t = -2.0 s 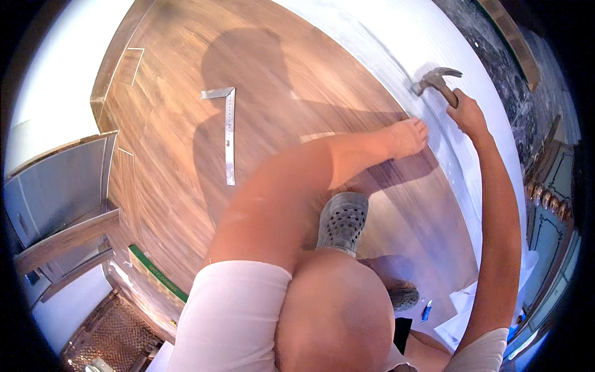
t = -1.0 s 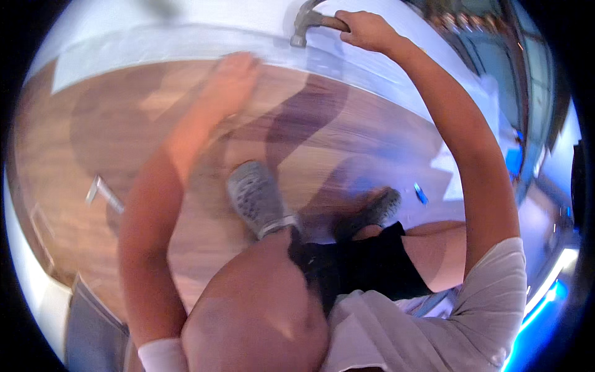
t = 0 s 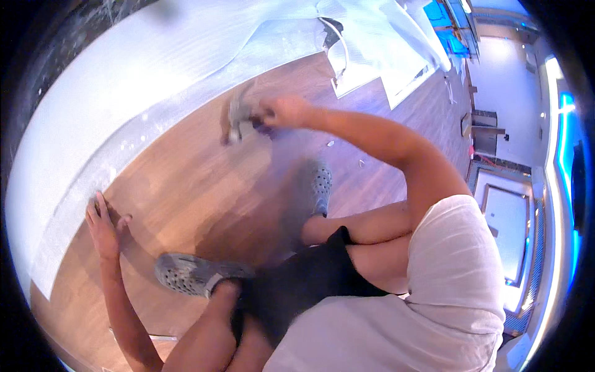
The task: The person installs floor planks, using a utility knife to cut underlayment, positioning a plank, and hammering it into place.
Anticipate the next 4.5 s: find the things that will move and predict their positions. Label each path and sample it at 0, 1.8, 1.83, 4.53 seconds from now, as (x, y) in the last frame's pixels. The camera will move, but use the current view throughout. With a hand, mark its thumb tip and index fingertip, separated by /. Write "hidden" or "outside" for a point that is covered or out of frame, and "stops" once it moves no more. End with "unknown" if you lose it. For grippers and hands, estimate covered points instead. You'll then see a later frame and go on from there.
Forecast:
claw hammer: (255, 114) hidden hidden (274, 150)
white foam underlayment sheet: (139, 84) (60, 155) (57, 156) (98, 92)
left hand: (121, 219)/(96, 192) (81, 254)/(73, 261) (82, 254)/(73, 261) (138, 286)/(136, 282)
right hand: (263, 120)/(259, 107) (75, 132)/(69, 119) (66, 129)/(56, 119) outside

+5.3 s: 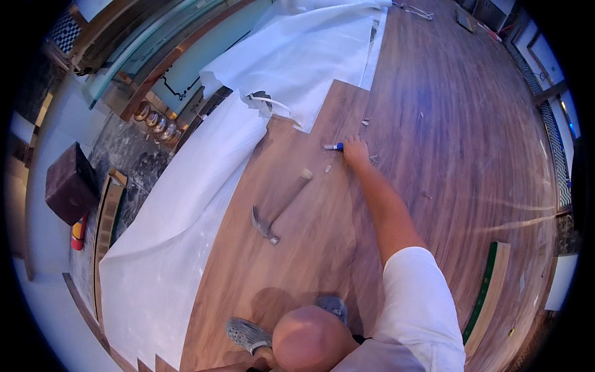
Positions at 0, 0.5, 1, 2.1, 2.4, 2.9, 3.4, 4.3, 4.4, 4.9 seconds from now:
blue utility knife: (338, 146) (353, 236) (351, 251) hidden hidden hidden hidden hidden hidden (361, 274)
wood-look floor plank: hidden hidden hidden hidden (95, 257) (95, 257) (95, 257) (111, 243) (111, 246) (153, 283)
long cardboard plank box: (105, 228) (105, 228) (105, 228) (105, 228) (105, 228) (105, 228) (121, 240) (118, 228) stops
left hand: (269, 337)/(269, 337) (200, 333)/(199, 330) unknown
right hand: (350, 150)/(350, 144) (362, 248)/(368, 239) (368, 257)/(377, 247) (321, 244)/(324, 232) (255, 220)/(260, 208) (124, 215)/(122, 209) (135, 183)/(137, 174) (122, 210)/(128, 210) (116, 228)/(124, 227) (152, 291)/(160, 287)

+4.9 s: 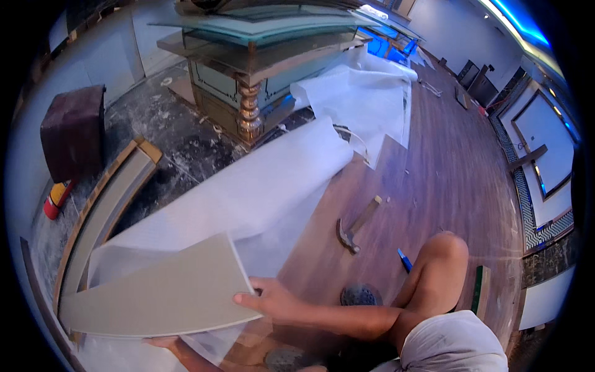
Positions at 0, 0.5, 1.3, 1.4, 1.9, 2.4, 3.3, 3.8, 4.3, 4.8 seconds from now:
wood-look floor plank: (163, 294) (173, 310) (109, 309) (125, 314) (266, 297) (281, 294) (205, 336) (190, 339) (187, 345) (182, 350)
left hand: (146, 330)/(145, 314) (147, 351)/(137, 342) outside outside outside/(201, 356) (196, 342)/(191, 355) (193, 313)/(190, 322) (162, 345)/(159, 347) outside outside
right hand: (234, 298)/(232, 294) (284, 294)/(280, 286) (185, 338)/(170, 317) (193, 345)/(161, 317) (266, 344)/(267, 343) (273, 347)/(275, 354) (236, 269)/(242, 257) (229, 262)/(244, 246) stops

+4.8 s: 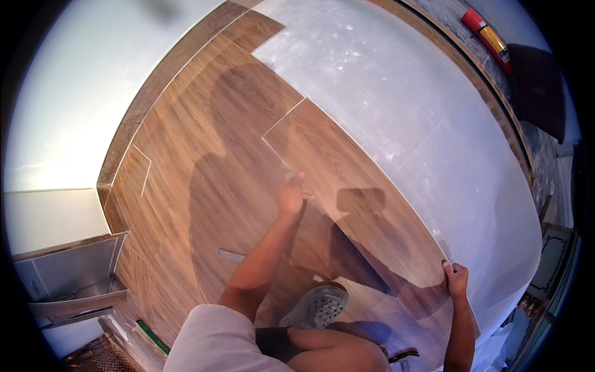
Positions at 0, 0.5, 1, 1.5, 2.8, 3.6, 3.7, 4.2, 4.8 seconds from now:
wood-look floor plank: (374, 209) (370, 207) (369, 209) (368, 207) (366, 207) (361, 202) (361, 200) (359, 200) (377, 220)
left hand: (302, 171)/(302, 178) (302, 171)/(302, 178) (302, 175)/(302, 181) (303, 178)/(300, 188) (302, 177)/(299, 188) (279, 158)/(250, 127) stops
right hand: (443, 263)/(453, 278) (448, 262)/(458, 276) (453, 268)/(462, 282) (457, 274)/(465, 289) (452, 271)/(460, 285) (442, 263)/(449, 277) (445, 267)/(452, 281) (443, 268)/(450, 281) (441, 262)/(448, 275)

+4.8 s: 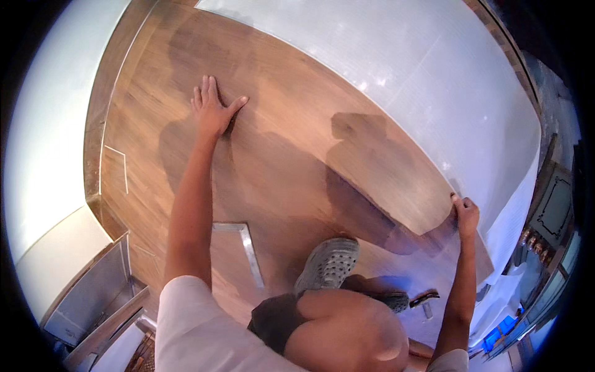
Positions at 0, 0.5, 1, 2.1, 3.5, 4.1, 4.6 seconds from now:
claw hammer: (426, 303) (426, 303) (426, 303) (426, 303) (482, 130) (380, 52) (472, 171)
right hand: (453, 197)/(461, 211) (463, 204)/(473, 222) (451, 194)/(459, 210) (432, 208)/(449, 198) (470, 146)/(477, 135) (385, 68)/(387, 62) (457, 176)/(464, 169)

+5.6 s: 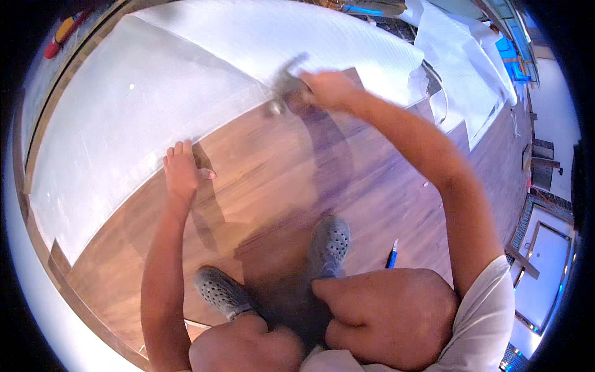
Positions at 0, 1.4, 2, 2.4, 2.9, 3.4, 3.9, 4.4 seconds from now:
claw hammer: (299, 86) (294, 58) (305, 48) (300, 45) (319, 52) (379, 171) (386, 172) (386, 172)
wood-look floor plank: (228, 158) (228, 158) (228, 158) (228, 158) (228, 158) (228, 158) (228, 158) (272, 132)
white foam underlayment sheet: (177, 79) (177, 79) (177, 79) (177, 79) (177, 79) (233, 67) (290, 25) (261, 53)
left hand: (209, 177)/(189, 147) (214, 173)/(197, 141) (259, 146)/(244, 116) (258, 146)/(241, 113) (259, 148)/(241, 117) (287, 115)/(267, 101) (326, 8)/outside (251, 141)/(233, 117)
right hand: (306, 96)/(306, 85) (293, 63)/(285, 59) (308, 49)/(301, 46) (305, 47)/(296, 43) (311, 59)/(305, 52) (368, 178)/(376, 171) (373, 94)/(372, 88) (328, 97)/(320, 78)

